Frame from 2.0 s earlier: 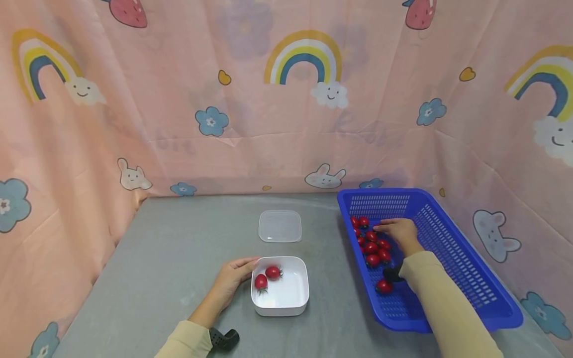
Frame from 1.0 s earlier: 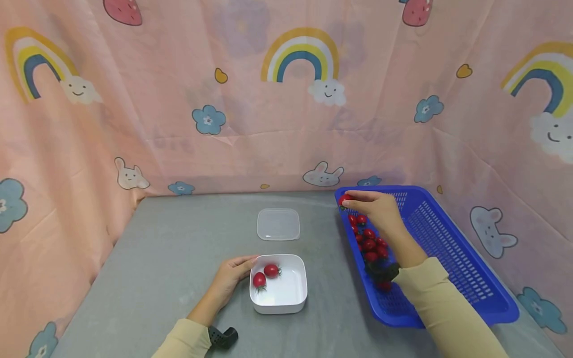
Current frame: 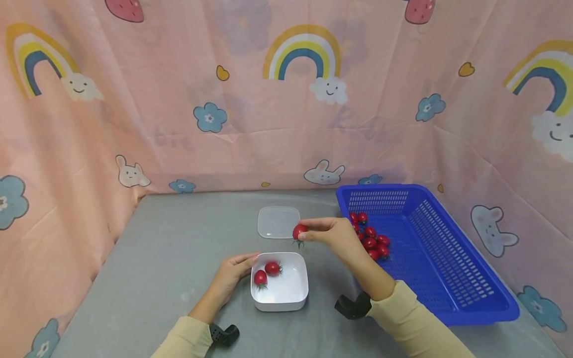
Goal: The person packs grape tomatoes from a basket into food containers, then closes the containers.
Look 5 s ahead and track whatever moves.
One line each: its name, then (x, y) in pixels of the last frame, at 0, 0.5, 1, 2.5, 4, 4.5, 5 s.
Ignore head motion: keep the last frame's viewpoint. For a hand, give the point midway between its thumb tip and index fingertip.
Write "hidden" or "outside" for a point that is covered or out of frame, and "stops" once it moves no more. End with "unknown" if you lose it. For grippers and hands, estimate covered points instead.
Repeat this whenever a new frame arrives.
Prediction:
red grape tomato: (300, 233) (286, 254) (275, 264) (265, 269) (292, 296) stops
right hand: (308, 226) (293, 248) (281, 261) (271, 267) (281, 243) (301, 213) (321, 201)

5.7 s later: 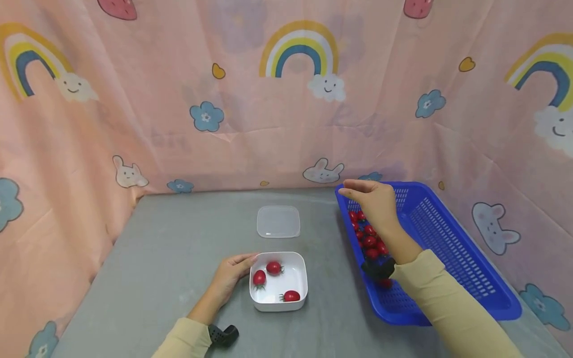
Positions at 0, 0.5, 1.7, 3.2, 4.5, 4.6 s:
red grape tomato: (362, 215) (362, 215) (362, 215) (362, 214) (334, 189) (331, 190)
right hand: (349, 185) (365, 187) (377, 202) (371, 211) (346, 186) (343, 188)

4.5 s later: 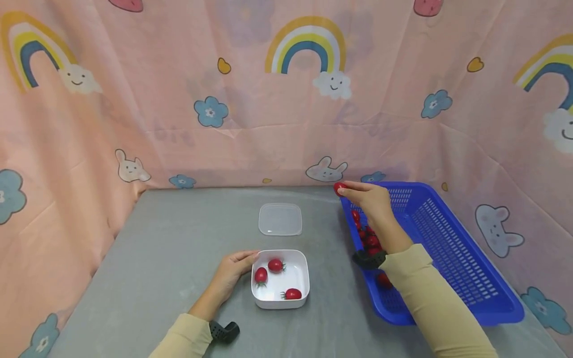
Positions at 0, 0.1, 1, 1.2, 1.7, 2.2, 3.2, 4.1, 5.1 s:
red grape tomato: (339, 188) (336, 189) (303, 202) (299, 208) (288, 219) (277, 237) (268, 257) (265, 264) (263, 267)
right hand: (350, 185) (347, 187) (313, 201) (309, 204) (300, 216) (288, 233) (276, 253) (271, 263) (274, 260)

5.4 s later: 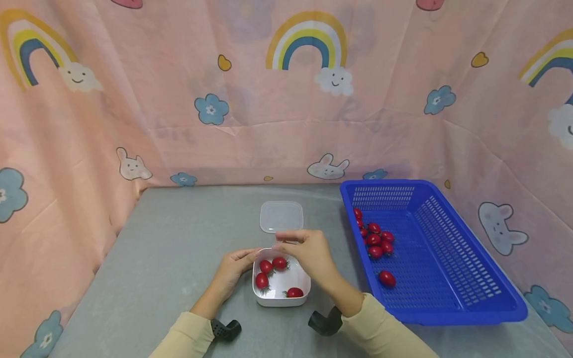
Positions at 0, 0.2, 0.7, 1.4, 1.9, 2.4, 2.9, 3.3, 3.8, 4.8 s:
red grape tomato: (357, 214) (357, 214) (357, 214) (357, 214) (357, 214) (357, 214) (357, 214) (357, 214) (357, 208) (334, 194)
right hand: (283, 241) (291, 229) (328, 193) (362, 182) (369, 188) (369, 196) (365, 202) (364, 207) (366, 202) (346, 191)

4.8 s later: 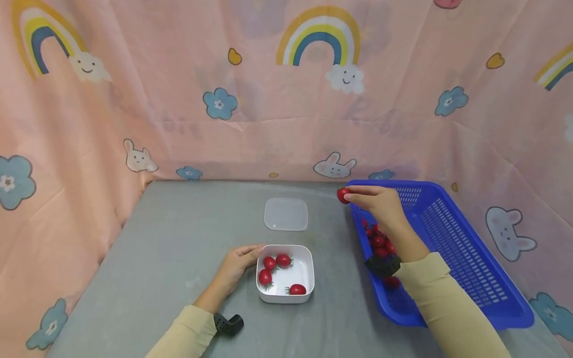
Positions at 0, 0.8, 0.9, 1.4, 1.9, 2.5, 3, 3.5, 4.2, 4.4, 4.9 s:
red grape tomato: (344, 195) (312, 215) (309, 217) (290, 235) (281, 260) (268, 267) (267, 268) (280, 281) stops
right hand: (354, 191) (323, 211) (320, 214) (302, 230) (290, 254) (276, 264) (275, 266) (284, 253) (321, 218) (339, 206) (373, 193)

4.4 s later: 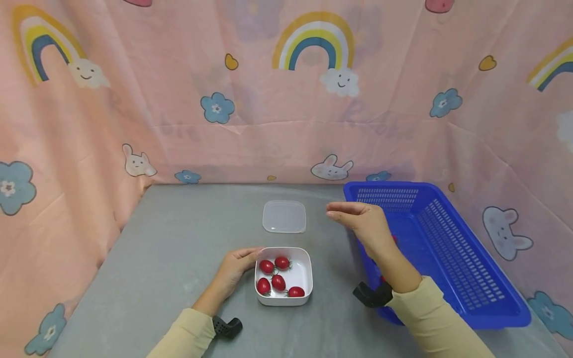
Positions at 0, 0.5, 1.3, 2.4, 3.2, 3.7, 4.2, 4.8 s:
red grape tomato: (362, 224) (362, 224) (362, 224) (363, 222) (365, 207) (364, 198) (355, 196) (331, 207)
right hand: (336, 207) (370, 193) (374, 204) (365, 217) (372, 201) (372, 193) (364, 192) (340, 202)

